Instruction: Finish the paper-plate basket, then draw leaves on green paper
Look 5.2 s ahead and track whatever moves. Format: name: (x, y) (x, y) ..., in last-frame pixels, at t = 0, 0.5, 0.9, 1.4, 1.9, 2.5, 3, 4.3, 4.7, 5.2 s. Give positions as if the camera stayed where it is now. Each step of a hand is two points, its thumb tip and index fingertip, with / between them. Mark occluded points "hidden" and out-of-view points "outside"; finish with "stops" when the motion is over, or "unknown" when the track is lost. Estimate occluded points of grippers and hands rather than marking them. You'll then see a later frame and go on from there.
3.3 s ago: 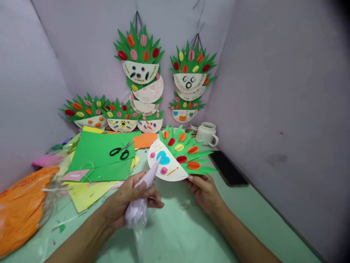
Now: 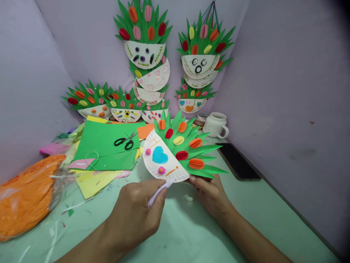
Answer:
left hand: (165, 193)/(169, 197) (164, 192)/(167, 199) (164, 190)/(165, 199) (162, 190)/(164, 198) (161, 190)/(163, 198) (161, 190)/(163, 200) (161, 190)/(163, 200) (160, 190)/(165, 195) (159, 191)/(161, 201) (158, 188)/(163, 193)
right hand: (188, 176)/(185, 165) (188, 175)/(185, 167) (188, 175)/(185, 167) (188, 176)/(187, 170) (189, 176)/(186, 171) (189, 176)/(187, 172) (189, 176)/(188, 173) (188, 178)/(186, 172) (188, 177)/(187, 174) (189, 178)/(189, 176)

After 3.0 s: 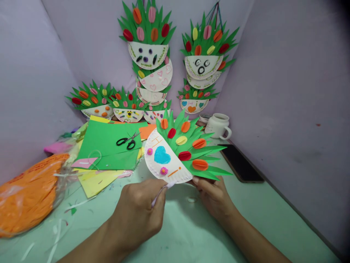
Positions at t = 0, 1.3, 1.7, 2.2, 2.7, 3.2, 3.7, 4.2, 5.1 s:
left hand: (164, 190)/(166, 200) (162, 191)/(167, 195) (162, 191)/(164, 202) (160, 188)/(165, 193) (159, 190)/(162, 198) (159, 189)/(164, 194) (160, 187)/(165, 190) (159, 188)/(162, 197) (159, 187)/(163, 190)
right hand: (192, 177)/(190, 174) (191, 179)/(188, 173) (191, 178)/(190, 175) (191, 179)/(192, 177) (192, 177)/(198, 182) (192, 177)/(190, 172) (191, 177)/(189, 171) (192, 177)/(192, 176) (192, 177)/(193, 177)

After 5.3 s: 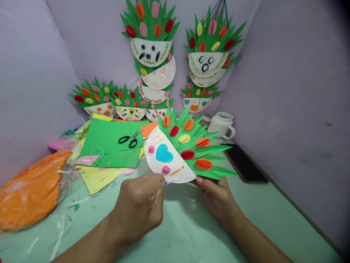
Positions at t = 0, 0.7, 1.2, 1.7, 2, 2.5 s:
right hand: (195, 176)/(197, 177) (195, 176)/(198, 178) (196, 176)/(199, 178) (196, 176)/(193, 165) stops

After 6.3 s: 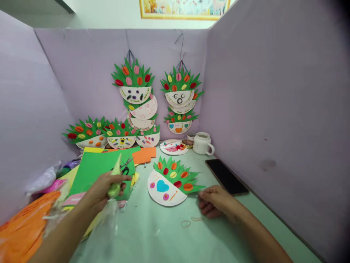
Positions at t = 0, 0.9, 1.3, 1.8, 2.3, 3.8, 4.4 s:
paper-plate flower basket with blue heart: (170, 183) (172, 179) (173, 178) (174, 178) (178, 170) (174, 182) (173, 184)
light green piping bag: hidden (137, 181) (138, 182) (138, 183) (126, 196) (129, 210) (129, 209)
right hand: (195, 194)/(199, 202) (193, 189)/(193, 182) (182, 199)/(182, 183) (180, 195)/(182, 187) (189, 189)/(189, 180) (192, 196)/(191, 185) (191, 196)/(191, 185)

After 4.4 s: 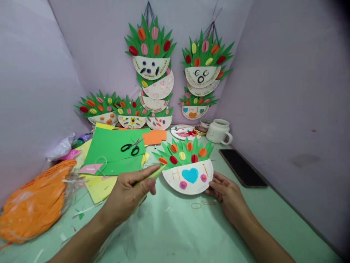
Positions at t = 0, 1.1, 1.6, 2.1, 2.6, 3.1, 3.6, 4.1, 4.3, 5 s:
paper-plate flower basket with blue heart: (186, 167) (186, 167) (185, 167) (184, 169) (184, 169) (184, 169) (184, 170) (184, 169) (183, 170) (179, 169)
light green piping bag: (144, 184) (147, 189) (148, 190) (149, 190) (149, 189) (149, 189) (148, 187) (146, 184) (145, 182) (154, 199)
left hand: (159, 177)/(161, 167) (161, 183)/(163, 173) (155, 185)/(161, 179) (157, 187)/(163, 182) stops
right hand: (206, 181)/(205, 170) (206, 180)/(208, 172) (206, 181)/(208, 175) (206, 180)/(207, 173) (206, 181)/(207, 174) (205, 181)/(207, 173) (206, 181)/(207, 174) (205, 180)/(207, 173) (205, 179)/(207, 175) (185, 195)/(181, 199)

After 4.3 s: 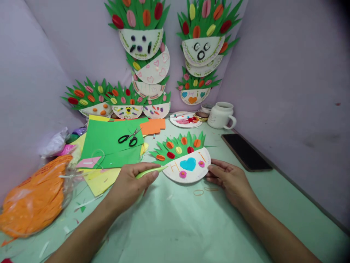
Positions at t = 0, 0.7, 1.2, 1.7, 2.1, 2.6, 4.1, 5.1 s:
paper-plate flower basket with blue heart: (184, 158) (180, 157) (180, 157) (180, 157) (180, 157) (180, 157) (180, 157) (173, 152)
light green piping bag: (143, 174) (153, 191) (159, 199) (153, 193) (157, 196) (136, 181) (139, 185) (136, 185)
left hand: (160, 172)/(161, 168) (175, 190)/(178, 187) (176, 199)/(184, 192) (172, 193)/(178, 185) (178, 198)/(184, 194) (154, 163)/(154, 162) (154, 162)/(154, 168) (152, 162)/(153, 167)
right hand: (207, 166)/(208, 162) (186, 184)/(182, 188) (188, 182)/(198, 200) (187, 186)/(188, 193) (187, 190)/(191, 200) (225, 162)/(225, 157) (206, 165)/(204, 161) (190, 162)/(189, 157)

